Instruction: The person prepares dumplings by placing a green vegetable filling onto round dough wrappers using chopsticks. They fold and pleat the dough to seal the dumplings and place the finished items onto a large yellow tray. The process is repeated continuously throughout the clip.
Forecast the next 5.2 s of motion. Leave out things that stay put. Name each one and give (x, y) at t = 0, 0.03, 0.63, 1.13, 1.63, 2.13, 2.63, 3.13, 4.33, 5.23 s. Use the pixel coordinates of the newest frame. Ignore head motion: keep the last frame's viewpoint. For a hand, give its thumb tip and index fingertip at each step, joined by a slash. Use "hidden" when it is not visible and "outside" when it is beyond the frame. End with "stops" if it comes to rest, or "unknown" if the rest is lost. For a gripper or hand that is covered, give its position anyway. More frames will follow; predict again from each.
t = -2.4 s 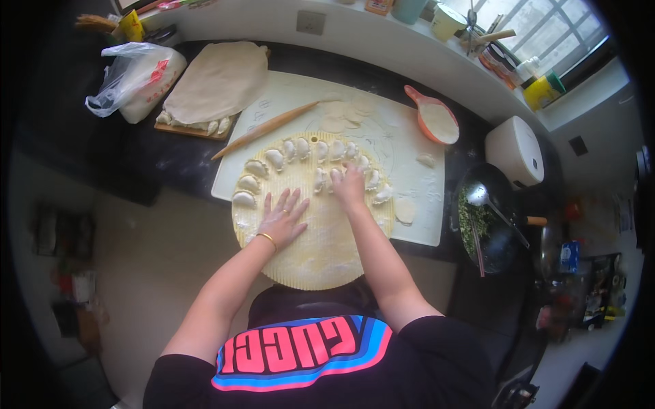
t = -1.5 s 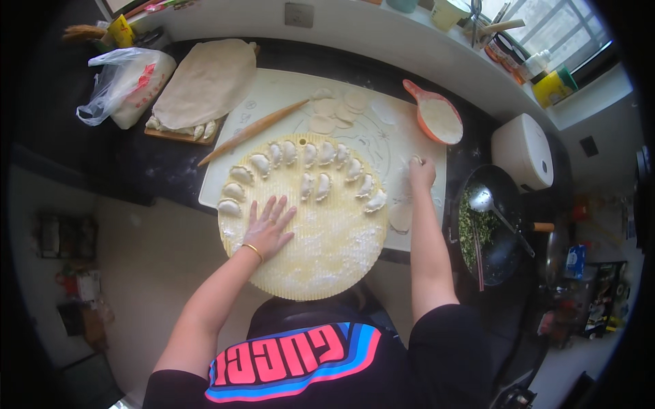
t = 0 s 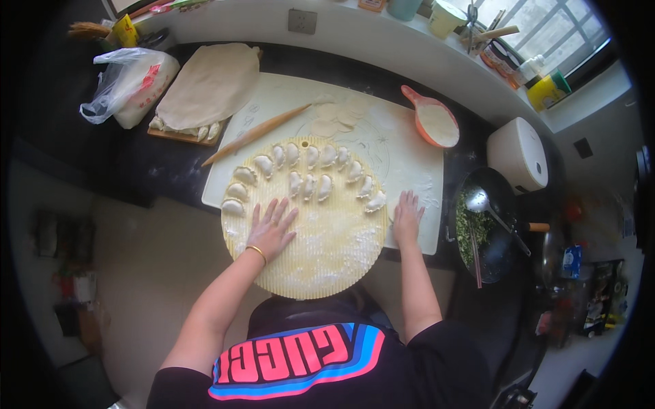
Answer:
single round dough wrapper: (396, 213) (395, 207) (401, 177) stops
left hand: (293, 234)/(295, 211) (293, 234)/(295, 211) (299, 209)/(295, 185) (287, 233)/(281, 211) (269, 249)/(263, 226) (261, 251)/(254, 228) (239, 214)/(230, 193) (224, 204)/(217, 198) (234, 225)/(225, 207) (233, 229)/(229, 213)
right hand: (398, 207)/(406, 192) (398, 201)/(406, 187) (352, 197)/(358, 185) (357, 170)/(367, 163) (367, 157)/(376, 155) (368, 177)/(381, 169) (371, 222)/(381, 216) (370, 248)/(381, 242) (307, 188)/(310, 178) (382, 257)/(371, 259)

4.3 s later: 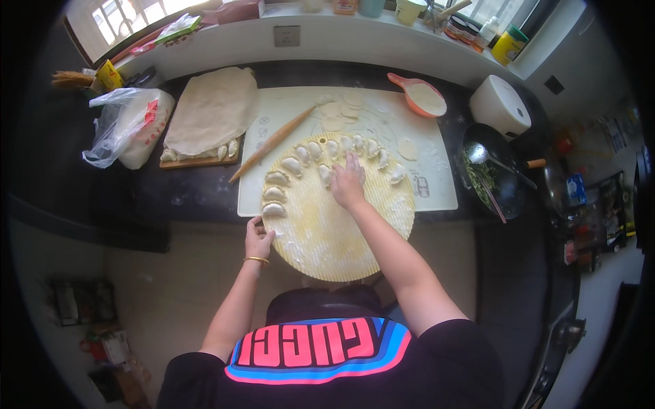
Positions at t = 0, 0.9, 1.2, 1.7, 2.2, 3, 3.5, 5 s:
round yellow tray: (338, 206) (338, 205) (342, 199) (442, 144) (506, 129) (501, 117) (499, 117) (515, 112)
pile of round dough wrappers: (340, 113) (340, 113) (340, 113) (340, 113) (340, 113) (340, 113) (340, 113) (372, 164)
left hand: (273, 231)/(260, 217) (274, 234)/(265, 222) (272, 232)/(267, 217) (375, 151)/(370, 136) (484, 113)/(479, 109) (487, 105)/(482, 101) (487, 107)/(475, 102) (372, 185)/(373, 162)
right hand: (334, 178)/(334, 169) (412, 225)/(403, 230) (422, 219)/(408, 225) (525, 185)/(509, 178) (557, 161)/(548, 159) (546, 145)/(537, 141) (551, 153)/(540, 150) (378, 164)/(376, 148)

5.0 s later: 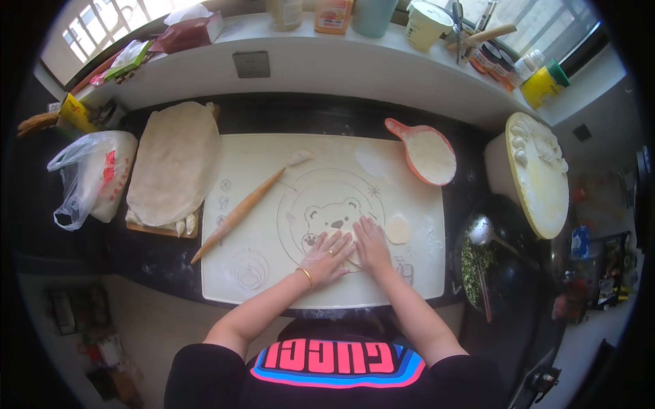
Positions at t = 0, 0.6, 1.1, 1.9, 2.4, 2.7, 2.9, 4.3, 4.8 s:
dumpling with exposed green filling: (299, 157) (299, 157) (299, 157) (363, 184) (477, 271) (501, 277) (504, 272) (512, 261) (501, 263)
single round dough wrapper: (398, 229) (392, 229) (391, 245) (402, 257) hidden hidden hidden hidden hidden
pile of round dough wrappers: (348, 254) (363, 258) stops
left hand: (347, 269)/(352, 241) (366, 266)/(365, 238) (362, 233)/(358, 221) (361, 192)/(357, 177) (466, 274)/(470, 253) (487, 278)/(490, 257) (491, 275)/(497, 256) (498, 253)/(498, 242) (484, 248)/(488, 252)
right hand: (358, 242)/(358, 222) (385, 245)/(398, 226) (385, 261)/(400, 243) (404, 260)/(414, 246) (478, 273)/(483, 268) (505, 271)/(506, 269) (506, 263)/(504, 263) (506, 259)/(508, 253) (499, 256)/(498, 252)

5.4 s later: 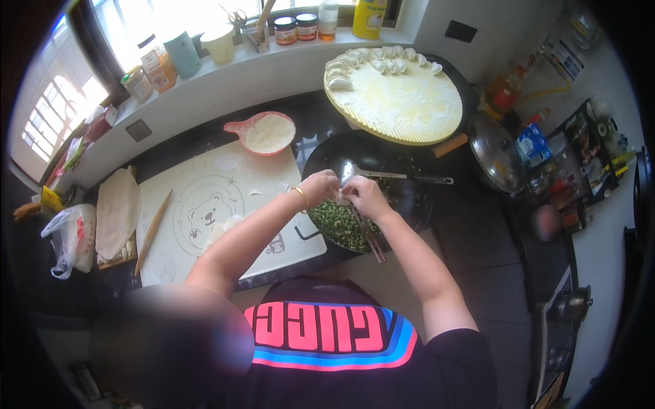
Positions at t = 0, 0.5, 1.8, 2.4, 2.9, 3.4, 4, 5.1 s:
dumpling with exposed green filling: (342, 195) (337, 198) (334, 190) (340, 190) (338, 189) (340, 185) (344, 183) (335, 183)

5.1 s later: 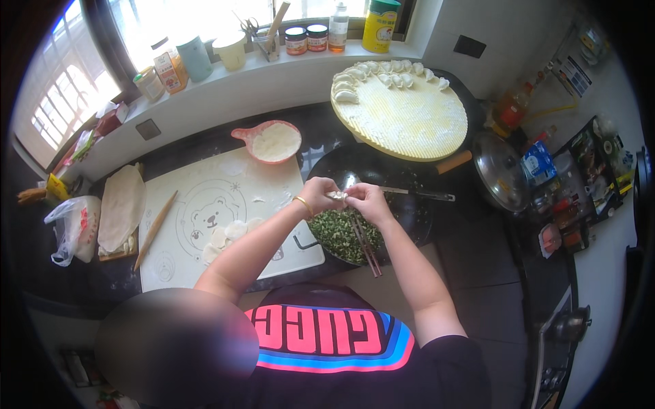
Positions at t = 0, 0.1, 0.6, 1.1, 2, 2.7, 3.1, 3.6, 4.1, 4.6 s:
dumpling with exposed green filling: (337, 195) (336, 197) (339, 204) (338, 201) (338, 205) (342, 200) (348, 198) (346, 265) outside outside
left hand: (341, 206)/(337, 194) (339, 200)/(336, 194) (337, 193)/(346, 198) (334, 191)/(346, 197) (331, 190)/(350, 201) (345, 205)/(347, 198) (342, 207)/(347, 192) (333, 262)/(344, 252) outside outside
right hand: (347, 199)/(344, 192) (348, 202)/(342, 191) (343, 205)/(344, 198) (349, 206)/(347, 193) (346, 212)/(340, 197) (350, 207)/(343, 191) (349, 202)/(350, 188) (349, 268)/(352, 260) outside outside

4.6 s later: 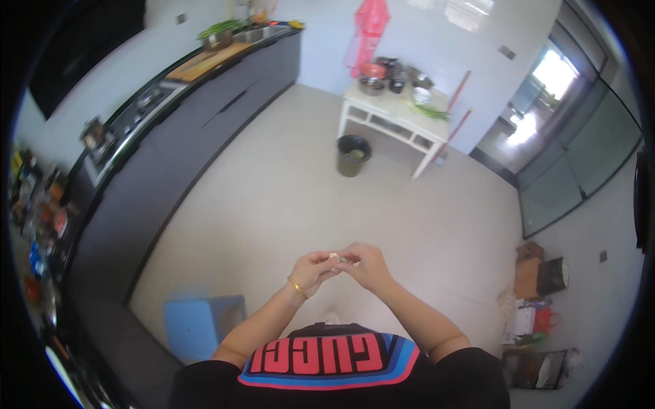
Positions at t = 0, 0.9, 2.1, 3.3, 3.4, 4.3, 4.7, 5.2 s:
dumpling with exposed green filling: (335, 259) (367, 123) hidden hidden hidden hidden hidden hidden
left hand: (332, 258)/(338, 255) (367, 123)/(369, 123) (309, 117)/(310, 118) (229, 378)/(222, 376) (228, 388)/(222, 386) outside outside outside
right hand: (338, 264)/(337, 255) (369, 123)/(372, 122) (346, 110)/(345, 112) (146, 300)/(148, 304) (141, 319)/(143, 322) outside outside outside

